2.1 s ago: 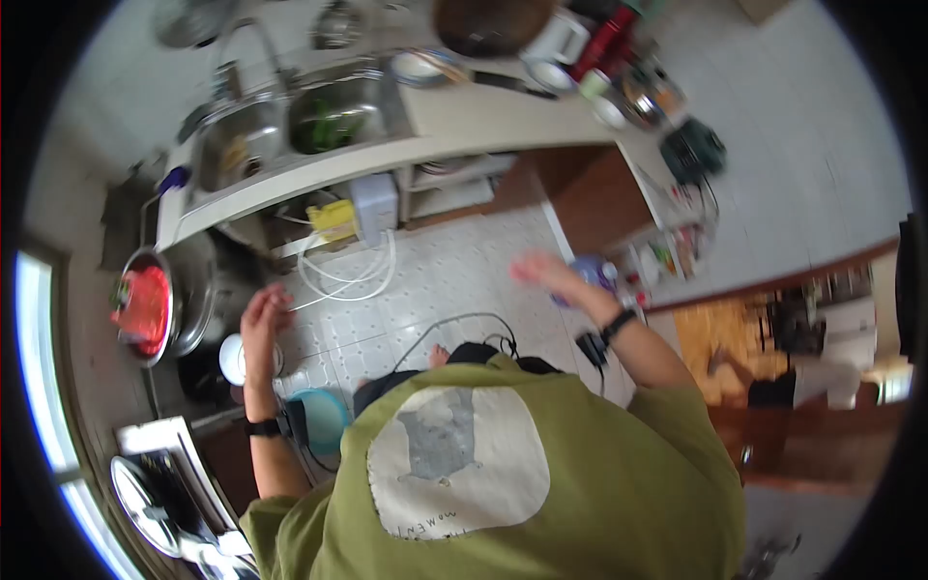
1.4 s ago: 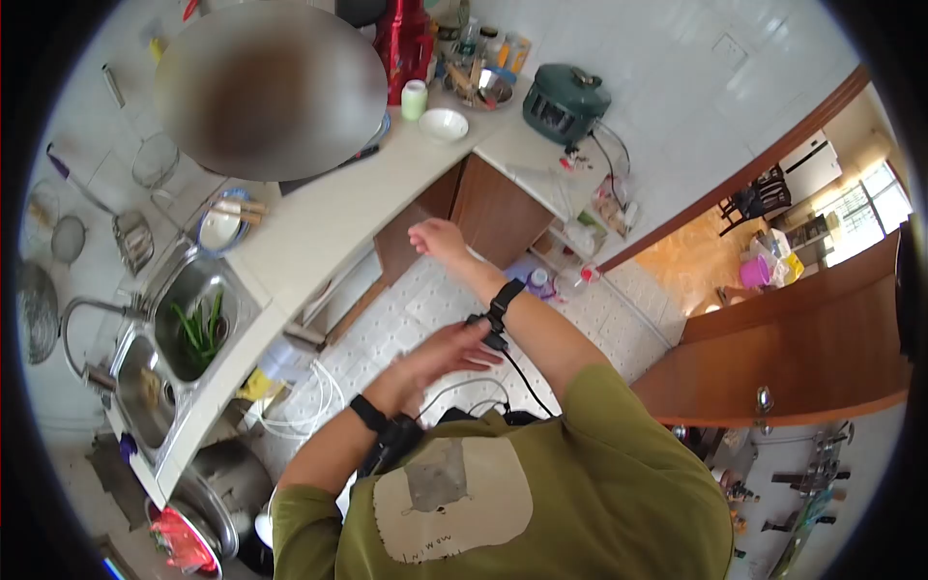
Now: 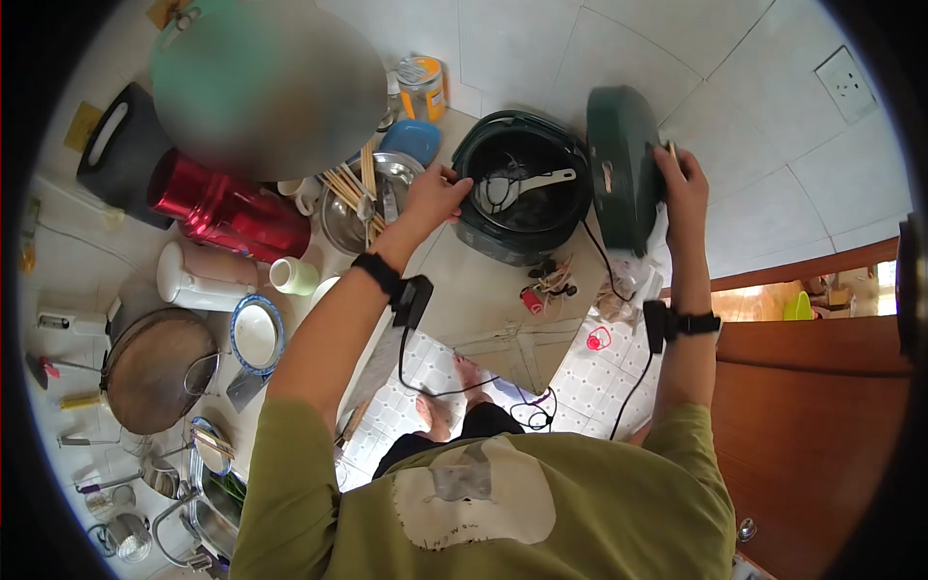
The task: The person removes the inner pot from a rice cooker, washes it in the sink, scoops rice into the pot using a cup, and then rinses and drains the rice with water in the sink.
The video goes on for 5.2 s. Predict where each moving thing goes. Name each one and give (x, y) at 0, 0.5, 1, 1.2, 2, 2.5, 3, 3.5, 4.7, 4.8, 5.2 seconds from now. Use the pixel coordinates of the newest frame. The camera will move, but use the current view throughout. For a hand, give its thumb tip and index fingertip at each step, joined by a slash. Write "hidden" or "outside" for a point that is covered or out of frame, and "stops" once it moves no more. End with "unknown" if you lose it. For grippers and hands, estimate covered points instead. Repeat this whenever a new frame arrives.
dark green rice cooker lid: (624, 170) (605, 308) (486, 345) (460, 352) (410, 339) stops
orange and black inner pot: (523, 181) (523, 175) (448, 195) (324, 315) outside outside (224, 576) (216, 563) (232, 540) (232, 537) (226, 540)
white rice paddle: (516, 187) (519, 181) (467, 181) (329, 298) outside outside (228, 550) hidden hidden hidden hidden
wire steamer rack: (500, 191) (503, 186) (470, 191) (338, 316) outside outside (226, 543) (233, 524) hidden hidden hidden
left hand: (469, 178)/(462, 174) (479, 182)/(464, 179) (393, 219)/(374, 229) (291, 346)/(278, 361) outside outside outside (219, 561)/(217, 558) (241, 554)/(237, 552) (242, 550)/(237, 548) (232, 550)/(231, 545)
right hand: (657, 150)/(658, 154) (620, 295)/(636, 277) (480, 345)/(481, 314) (440, 332)/(439, 308) (308, 385)/(307, 370) outside (219, 552)/(220, 547) (220, 540)/(217, 535) (178, 493)/(178, 489) stops

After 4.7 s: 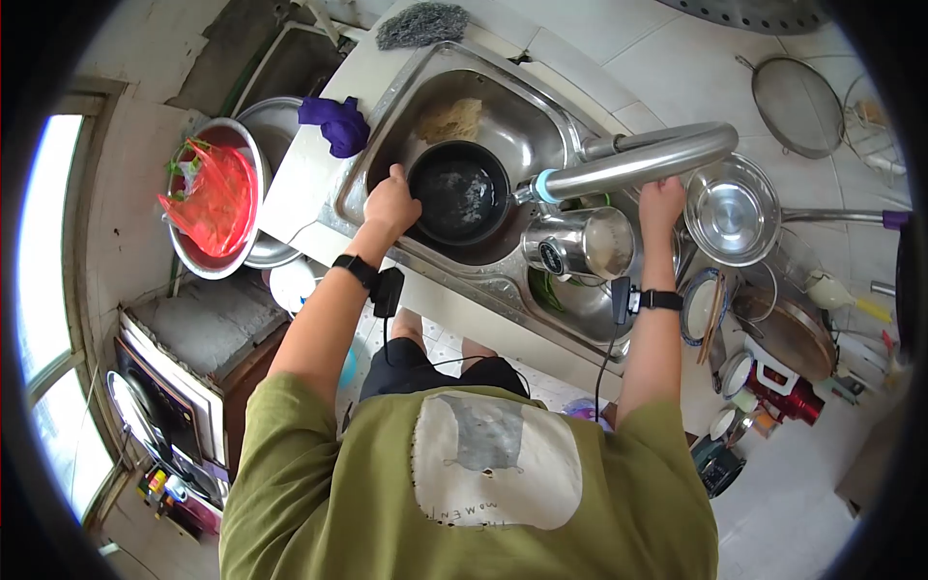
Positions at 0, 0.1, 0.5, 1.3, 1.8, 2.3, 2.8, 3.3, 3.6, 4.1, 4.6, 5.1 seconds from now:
orange and black inner pot: (458, 193) (465, 192) (473, 190) (455, 199) (446, 190) (427, 174) (438, 176) (481, 180) (478, 184) (475, 186) (468, 182) (463, 182)
beige dishcloth: (450, 120) (450, 120) (450, 120) (450, 120) (450, 120) (450, 120) (476, 189) (535, 204) (475, 193) hidden hidden hidden
curved steel faucet with filter: (660, 157) (660, 157) (660, 157) (660, 157) (632, 103) (636, 90) (636, 90) (622, 63) (639, 54) stops
left hand: (412, 203)/(396, 177) (417, 200)/(404, 173) (444, 202)/(426, 172) (432, 198)/(445, 156) (424, 186)/(427, 147) (407, 177)/(411, 139) (423, 165)/(440, 130) (450, 173)/(433, 134) (459, 169)/(436, 131) (450, 173)/(434, 132) (445, 162)/(423, 137) (441, 160)/(425, 126)
right hand: (651, 164)/(650, 161) (652, 167)/(651, 162) (654, 176)/(661, 166) (646, 186)/(657, 157) (593, 164)/(558, 142) (472, 144)/(460, 133) (480, 172)/(490, 162) (526, 167)/(536, 169) (499, 171)/(500, 166) (444, 164)/(450, 115) (425, 159)/(430, 127) (410, 167)/(403, 151)

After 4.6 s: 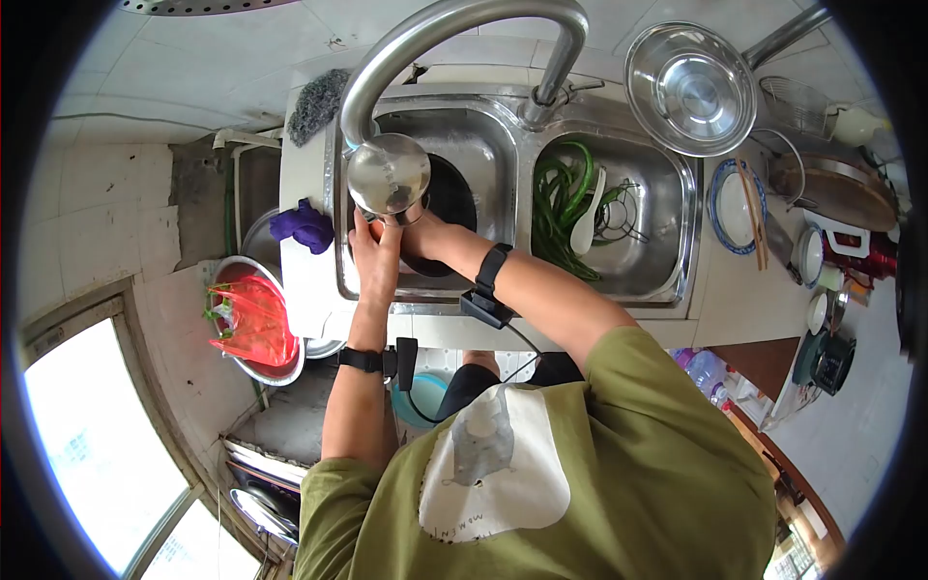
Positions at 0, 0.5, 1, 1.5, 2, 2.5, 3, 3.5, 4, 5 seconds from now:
orange and black inner pot: (428, 217) (422, 221) (413, 216) (376, 215) (420, 217) (415, 216) (427, 213) (434, 228) (431, 216) (414, 213)
beige dishcloth: hidden hidden hidden (438, 205) (427, 223) (417, 241) (406, 258) (405, 258) (403, 257) (391, 250)
left hand: (393, 215)/(370, 201) (388, 216)/(362, 193) (385, 209)/(364, 188) (379, 211)/(352, 175) (377, 217)/(353, 195) (380, 215)/(355, 193) (387, 213)/(365, 197) (400, 214)/(388, 216) (378, 208)/(383, 203) (378, 214)/(347, 193)
right hand: (374, 224)/(362, 195) (367, 236)/(358, 224) (440, 237)/(431, 232) (438, 181)/(430, 171) (365, 245)/(351, 207) (370, 241)/(360, 204) (382, 237)/(369, 234) (434, 203)/(435, 199) (379, 226)/(376, 211) (401, 253)/(381, 241)

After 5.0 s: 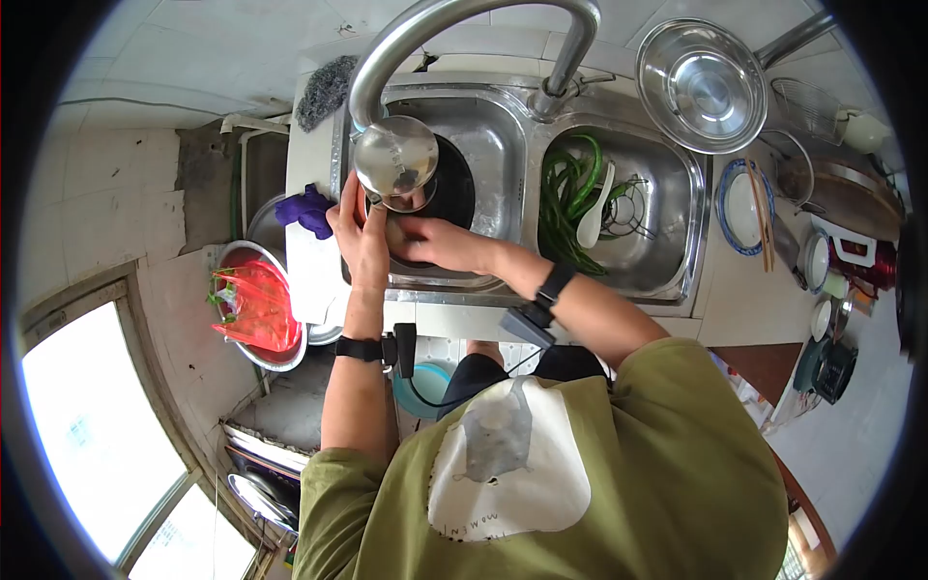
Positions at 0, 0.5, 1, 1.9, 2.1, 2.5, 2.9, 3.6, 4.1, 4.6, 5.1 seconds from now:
orange and black inner pot: (420, 200) (377, 199) (421, 200) (423, 203) (435, 199) (426, 222) (379, 201) (392, 202) (409, 190) (424, 202) (426, 222)
beige dishcloth: (396, 236) (473, 173) hidden hidden (398, 242) (467, 130) (470, 192) (481, 186) stops
left hand: (384, 200)/(354, 178) (390, 199)/(352, 164) (366, 200)/(347, 182) (393, 197)/(376, 193) (377, 199)/(376, 179) (390, 205)/(375, 196) (381, 200)/(348, 161) (341, 192)/(329, 182) (357, 207)/(338, 206) (351, 229)/(338, 224) (410, 224)/(373, 212)
right hand: (406, 240)/(387, 227) (489, 174)/(485, 159) (378, 246)/(360, 219) (417, 225)/(418, 221) (396, 238)/(389, 236) (485, 161)/(484, 148) (477, 181)/(481, 167) (418, 257)/(409, 241) (460, 169)/(457, 148) (469, 192)/(468, 205) (568, 117)/(555, 140)

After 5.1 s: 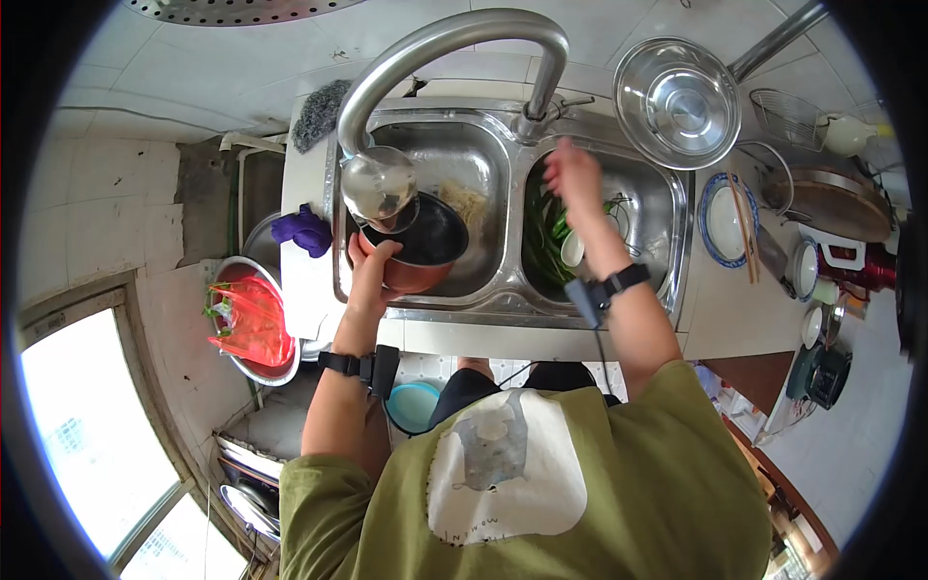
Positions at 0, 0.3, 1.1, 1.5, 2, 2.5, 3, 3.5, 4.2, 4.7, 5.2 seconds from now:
orange and black inner pot: (413, 242) (413, 235) (410, 219) (403, 218) (427, 194) (408, 229) (401, 225) (428, 236) (423, 251) (430, 248) (379, 252)
left hand: (398, 244)/(363, 232) (403, 249)/(359, 223) (378, 226)/(356, 202) (366, 223)/(349, 200) (357, 241)/(336, 228) (382, 225)/(364, 220) (376, 238)/(350, 221) (385, 257)/(405, 244) (383, 278)/(372, 247) (397, 269)/(371, 239) (383, 275)/(319, 237)
right hand: (548, 140)/(537, 162) (568, 83)/(552, 92) (373, 245)/(362, 229) (453, 230)/(458, 216) (438, 169)/(444, 161) (458, 224)/(461, 246) (549, 132)/(549, 134) (559, 91)/(555, 78) (382, 289)/(369, 281) (377, 261)/(372, 236) (497, 242)/(502, 238)

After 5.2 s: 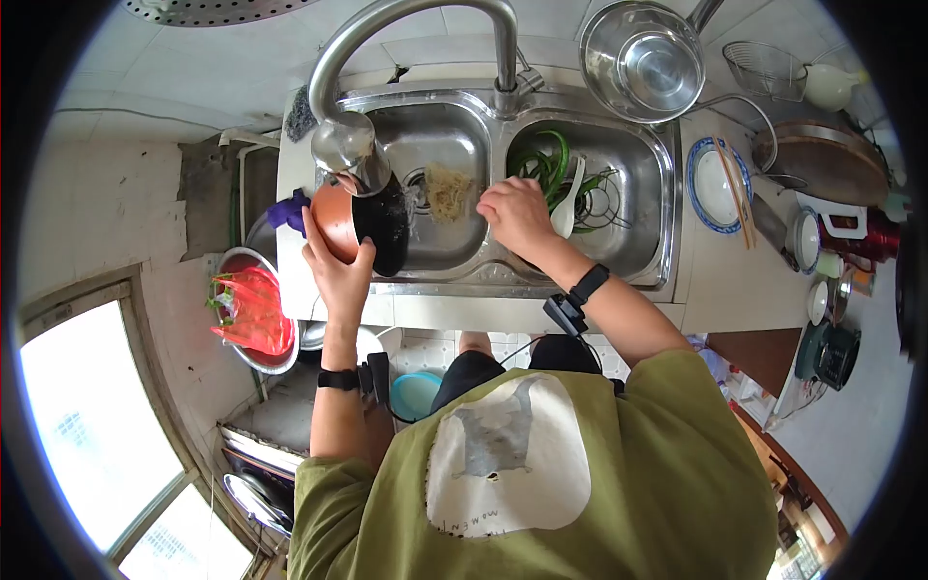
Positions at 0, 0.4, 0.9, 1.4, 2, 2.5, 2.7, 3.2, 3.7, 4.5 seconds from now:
orange and black inner pot: (361, 222) (327, 247) (455, 305) (662, 411) (762, 485) (781, 496) (778, 511) (796, 506) (829, 467) (872, 396)
left hand: (366, 243)/(305, 210) (362, 277)/(288, 241) (452, 345)/(415, 304) (623, 431)/(666, 417) (759, 486)/(786, 469) (781, 494)/(798, 484) (778, 508)/(791, 501) (801, 505)/(807, 491) (833, 468)/(834, 453) (873, 401)/(874, 388)
right hand: (477, 210)/(483, 207) (519, 236)/(528, 234) (636, 301)/(628, 283) (687, 440)/(687, 439) (674, 511)/(674, 510) (676, 516)/(674, 513) (707, 520)/(703, 516) (746, 517)/(743, 511) (779, 511)/(775, 509) (850, 419)/(850, 418)

